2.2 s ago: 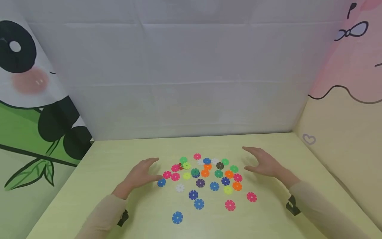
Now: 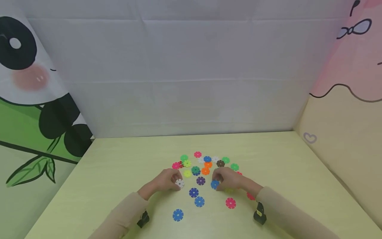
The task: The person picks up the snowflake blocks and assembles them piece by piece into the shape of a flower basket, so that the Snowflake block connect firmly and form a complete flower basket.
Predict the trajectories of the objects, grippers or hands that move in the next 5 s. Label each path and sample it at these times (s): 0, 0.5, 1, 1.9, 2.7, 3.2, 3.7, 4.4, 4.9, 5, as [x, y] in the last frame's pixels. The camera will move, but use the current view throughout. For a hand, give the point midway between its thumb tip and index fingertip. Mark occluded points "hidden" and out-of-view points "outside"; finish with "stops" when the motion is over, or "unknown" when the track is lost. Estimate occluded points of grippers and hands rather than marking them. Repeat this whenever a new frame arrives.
white snowflake block: [180, 183] [186, 175] [193, 166] [194, 166] [189, 167] [186, 168] [188, 169] [194, 166] stops
light blue snowflake block: [215, 185] [213, 180] [204, 164] [201, 166] [195, 165] [192, 165] [193, 164] [199, 161] stops
dark blue snowflake block: [225, 180] [225, 180] [225, 180] [225, 180] [225, 180] [222, 179] [223, 177] [204, 164] [202, 167] [202, 167]
left hand: [176, 184] [181, 174] [188, 165] [190, 166] [185, 166] [182, 167] [184, 167] [189, 165] stops
right hand: [209, 185] [207, 178] [200, 164] [197, 165] [215, 177] [216, 180] [214, 178] [197, 166] [195, 169] [195, 169]

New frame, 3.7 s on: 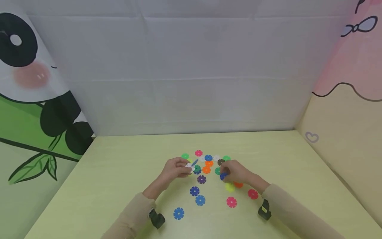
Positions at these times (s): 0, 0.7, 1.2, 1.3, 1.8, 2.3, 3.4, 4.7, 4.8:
white snowflake block: [189, 167] [195, 164] [195, 167] [195, 167] [194, 169] [189, 169] [198, 165] stops
dark blue snowflake block: [224, 176] [205, 163] [204, 166] [204, 166] [200, 165] [194, 164] [203, 160] stops
yellow snowflake block: [230, 187] [230, 187] [230, 187] [230, 187] [230, 187] [230, 188] [206, 163] stops
right hand: [215, 177] [198, 165] [196, 168] [196, 168] [209, 171] [224, 188] [202, 164] stops

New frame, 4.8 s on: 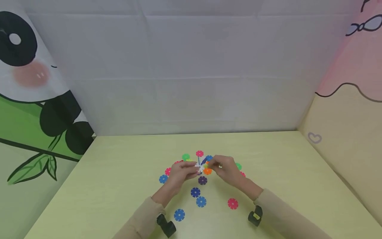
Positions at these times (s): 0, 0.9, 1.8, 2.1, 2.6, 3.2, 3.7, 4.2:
white snowflake block: [199, 167] [183, 164] [188, 166] [192, 162] [195, 161] [196, 162] [180, 163] [182, 164]
light blue snowflake block: [199, 160] [181, 157] [185, 160] [189, 156] [192, 155] [190, 156] [174, 157] [177, 159]
dark blue snowflake block: [204, 161] [186, 157] [191, 159] [193, 155] [197, 153] [195, 154] [179, 155] [182, 157]
yellow snowflake block: [207, 165] [190, 161] [194, 163] [198, 159] [200, 156] [200, 156] [184, 158] [186, 159]
pink snowflake block: [242, 175] [241, 175] [240, 171] [218, 165] [202, 160] [201, 162] [186, 162] [189, 164]
left hand: [193, 164] [177, 163] [180, 164] [184, 161] [188, 159] [186, 160] [172, 161] [175, 164]
right hand: [203, 166] [232, 172] [233, 171] [214, 165] [199, 161] [199, 162] [233, 183] [233, 182]

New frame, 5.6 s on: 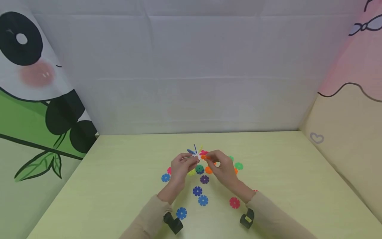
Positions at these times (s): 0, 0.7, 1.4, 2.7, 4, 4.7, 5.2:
white snowflake block: [198, 156] [200, 155] [202, 163] [196, 159] [201, 163] [184, 164] [186, 165]
light blue snowflake block: [191, 152] [192, 152] [193, 163] [189, 161] hidden hidden hidden
dark blue snowflake block: [195, 149] [196, 147] [193, 158] [188, 158] [193, 162] [177, 164] [178, 165]
yellow snowflake block: [201, 149] [201, 149] hidden [191, 154] hidden [179, 160] [181, 160]
pink snowflake block: [204, 153] [206, 151] [204, 157] [196, 152] [200, 156] [184, 156] [185, 157]
orange snowflake block: [205, 157] [206, 156] [207, 160] [201, 154] [206, 157] [189, 157] [191, 159]
pink snowflake block: [235, 202] [235, 202] [235, 202] [238, 192] [207, 161] [190, 162] [192, 163]
left hand: [189, 155] [192, 155] [192, 154] [188, 156] [194, 159] [177, 160] [179, 161]
right hand: [200, 159] [201, 157] [203, 160] [231, 193] [203, 162] [232, 167] [232, 166]

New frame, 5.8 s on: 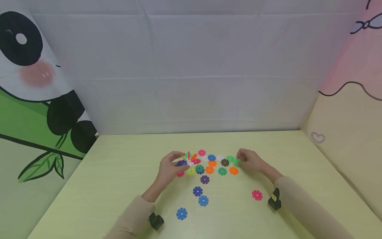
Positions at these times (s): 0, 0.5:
white snowflake block: [190, 163] [199, 158]
dark blue snowflake block: [182, 163] [190, 158]
yellow snowflake block: [184, 158] [192, 153]
pink snowflake block: [189, 155] [196, 150]
orange snowflake block: [194, 157] [202, 150]
pink snowflake block: [196, 161] [204, 154]
green snowflake block: [237, 162] [210, 158]
left hand: [182, 159] [189, 154]
right hand: [232, 161] [206, 159]

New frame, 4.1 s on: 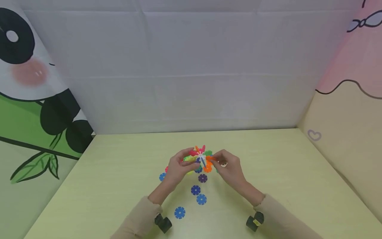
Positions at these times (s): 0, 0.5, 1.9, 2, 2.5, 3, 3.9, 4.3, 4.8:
white snowflake block: [202, 157] [202, 157] [186, 159] [189, 159] [200, 158] [201, 160] stops
light blue snowflake block: [204, 164] [205, 164] [189, 166] [191, 166] hidden hidden hidden hidden hidden
dark blue snowflake block: [198, 161] [200, 162] [183, 163] [186, 164] [199, 163] [199, 164] hidden hidden hidden
yellow snowflake block: [192, 159] [193, 160] [179, 161] [181, 161] [192, 159] stops
pink snowflake block: [195, 153] [196, 154] [180, 156] [182, 156] [194, 153] [195, 154] [195, 157] stops
orange snowflake block: [197, 149] [198, 150] [184, 152] [186, 152] [198, 150] [198, 151] [199, 157] stops
pink snowflake block: [204, 149] [205, 150] [189, 152] [192, 152] [204, 151] [204, 153] [205, 156] stops
green snowflake block: [208, 153] [210, 154] [193, 157] [195, 156] [208, 155] [209, 158] [207, 161] stops
orange snowflake block: [209, 160] [208, 161] [193, 162] [196, 162] [208, 161] [208, 163] [205, 166] stops
pink snowflake block: [256, 193] [256, 193] [255, 189] [250, 185] [215, 149] [210, 146] [210, 151] stops
left hand: [192, 156] [193, 156] [178, 158] [180, 158] [192, 156] [192, 158] stops
right hand: [205, 160] [203, 161] [246, 189] [241, 184] [209, 149] [203, 146] [202, 149] stops

